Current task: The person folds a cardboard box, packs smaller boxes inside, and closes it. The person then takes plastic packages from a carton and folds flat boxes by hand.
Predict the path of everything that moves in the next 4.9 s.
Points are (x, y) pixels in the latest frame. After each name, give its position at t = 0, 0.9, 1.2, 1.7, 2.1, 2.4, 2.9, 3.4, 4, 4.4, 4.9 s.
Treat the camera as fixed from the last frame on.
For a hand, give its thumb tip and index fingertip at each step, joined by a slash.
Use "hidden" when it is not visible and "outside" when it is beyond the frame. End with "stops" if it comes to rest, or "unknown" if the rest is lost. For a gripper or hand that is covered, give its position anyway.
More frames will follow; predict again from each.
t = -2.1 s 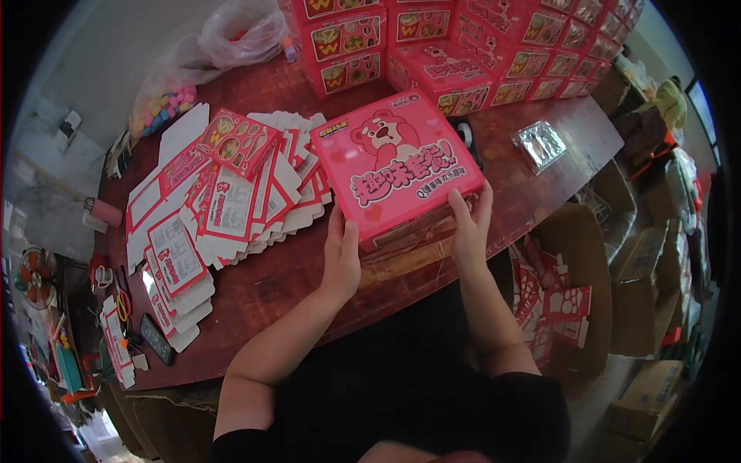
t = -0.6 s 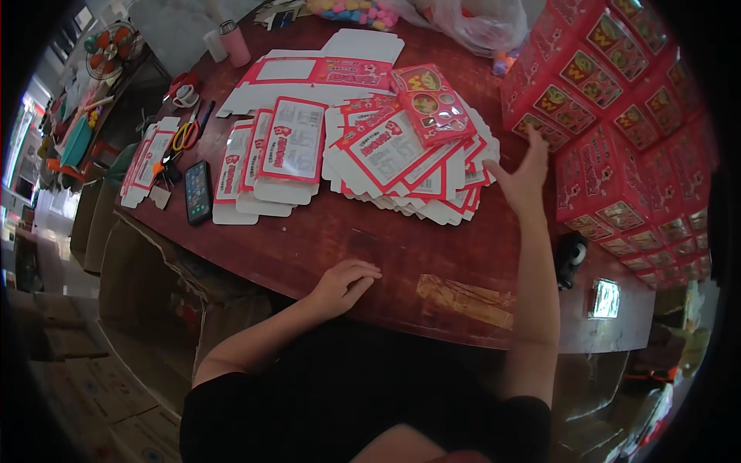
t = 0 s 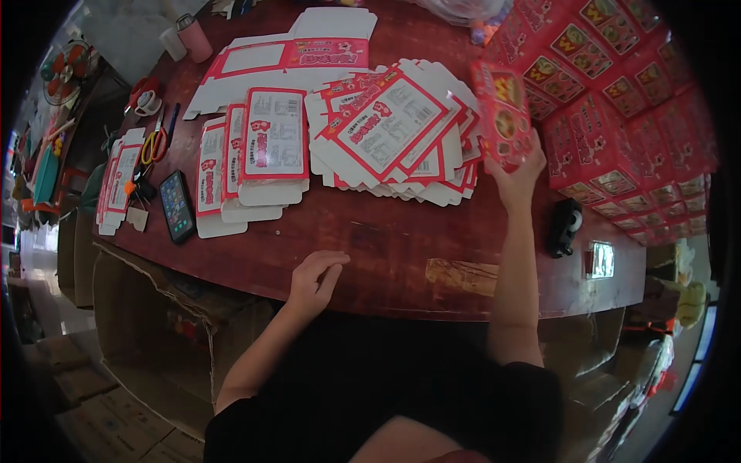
small pink candy box: (501, 113) (574, 239) (563, 232) stops
pile of flat red-and-white boxes: (394, 133) (394, 133) (394, 133) (394, 133) (399, 137) (396, 134) (399, 151) (390, 163) stops
red-and-white folding box: (384, 124) (384, 124) (384, 124) (384, 124) (386, 129) (390, 127) (384, 142) (383, 154) (390, 159) stops
left hand: (340, 266)/(345, 259) (394, 270)/(401, 266) (398, 273)/(403, 269) (376, 241)/(382, 234) (320, 233)/(319, 223) (272, 186)/(257, 169) (289, 147)/(247, 119) (220, 232)/(193, 210) (188, 318)/(194, 322) (197, 305)/(208, 300) (190, 304)/(203, 296)
right hand: (488, 159)/(532, 132) (555, 259)/(590, 252) (543, 256)/(579, 248) (467, 224)/(485, 196) (386, 89)/(387, 67) (371, 78)/(381, 76) (394, 90)/(408, 86) (390, 99)/(403, 86) (220, 292)/(196, 290) (231, 288)/(220, 287) (231, 294)/(224, 291)

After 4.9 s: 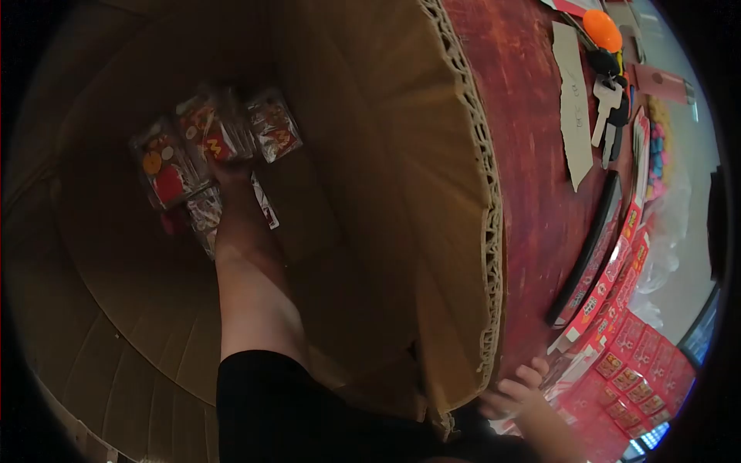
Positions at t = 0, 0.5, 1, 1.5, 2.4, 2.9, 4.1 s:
pile of flat red-and-white boxes: (577, 364) (577, 364) (577, 364) (577, 364) (577, 364) (553, 331) (558, 394)
stack of clear candy packages: (215, 130) (216, 131) (206, 136) (221, 139) hidden (672, 378) (616, 358)
red-and-white folding box: (578, 359) (578, 359) (578, 359) (578, 359) (578, 359) (578, 359) (548, 383)
left hand: (205, 150)/(227, 145) (203, 146)/(224, 134) (206, 141)/(226, 132) (206, 168)/(223, 156) unknown
right hand: (482, 404)/(474, 394) (486, 400)/(478, 392) (486, 399)/(480, 392) (488, 401)/(480, 392) (508, 434)/(516, 448) (610, 321)/(610, 312) (549, 424)/(558, 418)

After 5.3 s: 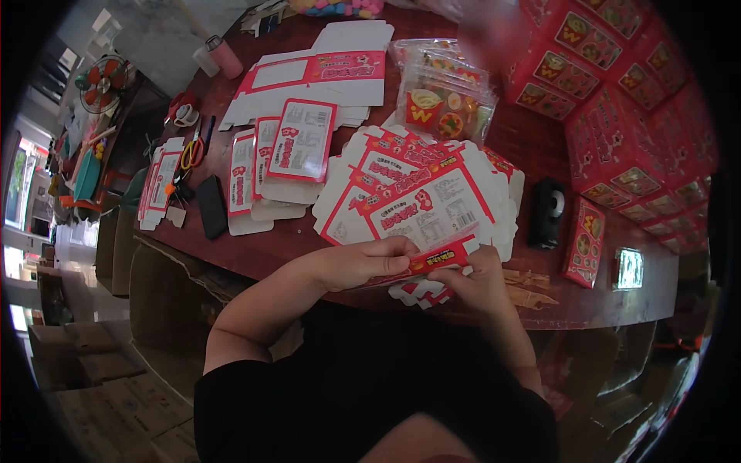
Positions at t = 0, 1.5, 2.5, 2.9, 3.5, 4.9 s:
red-and-white folding box: (417, 263) (390, 257) (398, 239) (309, 147) (284, 123) (284, 123)
red-and-white folding box: (424, 208) (424, 208) (424, 208) (424, 208) (440, 208) (410, 215)
clear candy package: (446, 111) (406, 185) (478, 163) hidden hidden hidden
clear candy package: hidden (445, 101) (445, 101) (445, 101) (445, 101) (507, 105)
left hand: (410, 255)/(419, 263) (397, 237)/(390, 214) (359, 246)/(357, 222) (288, 152)/(274, 132) (431, 213)/(424, 169) (395, 226)/(394, 207)
right hand: (428, 277)/(431, 261) (415, 232)/(419, 184) (533, 163)/(527, 140) (464, 188)/(465, 165) (469, 187)/(487, 171) (522, 108)/(543, 111)

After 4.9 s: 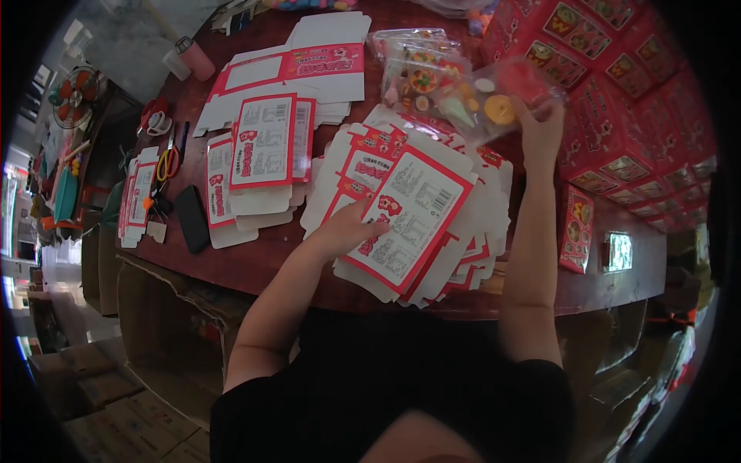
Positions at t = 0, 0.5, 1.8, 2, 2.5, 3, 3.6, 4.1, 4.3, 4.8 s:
red-and-white folding box: (402, 216) (410, 227) (308, 131) stops
red-and-white folding box: hidden hidden (387, 242) (384, 232) (395, 261) (384, 227) (379, 229) (397, 225) (396, 231) (349, 180)
clear candy package: (498, 98) (519, 160) hidden hidden hidden hidden hidden hidden hidden hidden
clear candy package: hidden (433, 92) (433, 92) (433, 92) (433, 92) (423, 85) (498, 100) (514, 152) (500, 162) (488, 153)
left hand: (387, 229)/(384, 208) (385, 230)/(381, 210) (377, 238)/(384, 207) (385, 225)/(368, 222) (402, 239)/(401, 236) (366, 237)/(357, 208) (366, 236)/(359, 210) (376, 227)/(369, 199) (374, 231)/(368, 204) unknown
right hand: (514, 101)/(534, 103) (517, 180)/(536, 155) (455, 200)/(463, 183) (451, 226)/(476, 201) (417, 261)/(418, 246) (437, 83)/(453, 62) (517, 106)/(534, 108) (518, 178)/(530, 156) (515, 185)/(528, 158) (526, 170)/(531, 141)

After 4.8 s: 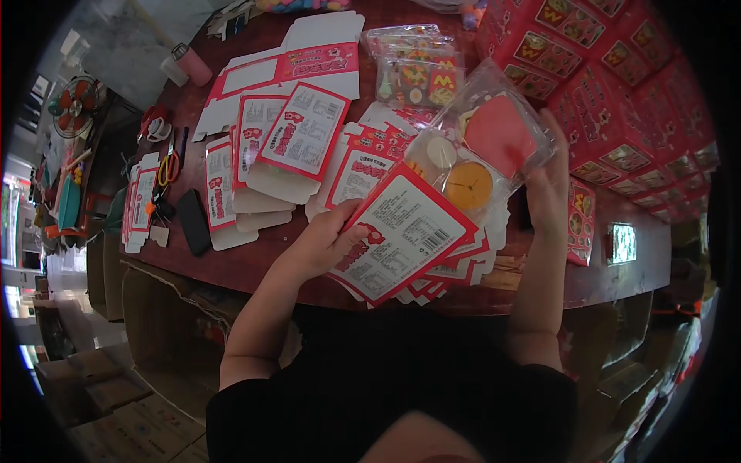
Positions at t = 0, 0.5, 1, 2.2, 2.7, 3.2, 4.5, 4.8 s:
red-and-white folding box: (344, 178) (295, 129) stops
red-and-white folding box: (361, 171) (361, 171) (405, 197) (397, 208) (393, 216) (393, 218) (408, 230) (415, 235)
clear candy package: (417, 84) (417, 84) (417, 84) (417, 84) (418, 87) (527, 87) (518, 145) (517, 142)
right hand: (521, 160)/(525, 132) (493, 149)/(479, 131) (444, 207)/(454, 176) (432, 108)/(434, 96) (427, 85)/(443, 71) (549, 120)/(555, 113) (550, 170)/(561, 141) (556, 168)/(561, 126)

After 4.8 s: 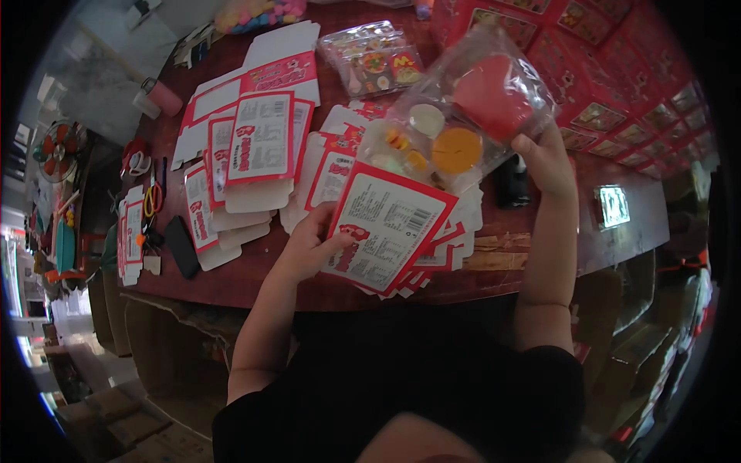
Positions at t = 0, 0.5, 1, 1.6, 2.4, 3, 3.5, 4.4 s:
red-and-white folding box: (386, 228) (385, 229) (391, 230) (398, 251) (374, 238) (393, 241) (385, 255) (387, 264)
clear candy package: (460, 116) (424, 138) hidden hidden hidden hidden hidden hidden
left hand: (350, 235)/(345, 205) (351, 231)/(352, 209) (366, 197)/(338, 153) (364, 199)/(359, 191) (324, 195)/(327, 186) (373, 226)/(361, 191) (355, 213)/(343, 195) (358, 221)/(363, 211)
right hand: (511, 135)/(512, 92) (456, 137)/(448, 106) (399, 184)/(393, 152) (408, 202)/(408, 190) (454, 171)/(441, 157) (429, 225)/(425, 183) (414, 199)/(409, 186) (428, 207)/(416, 203)

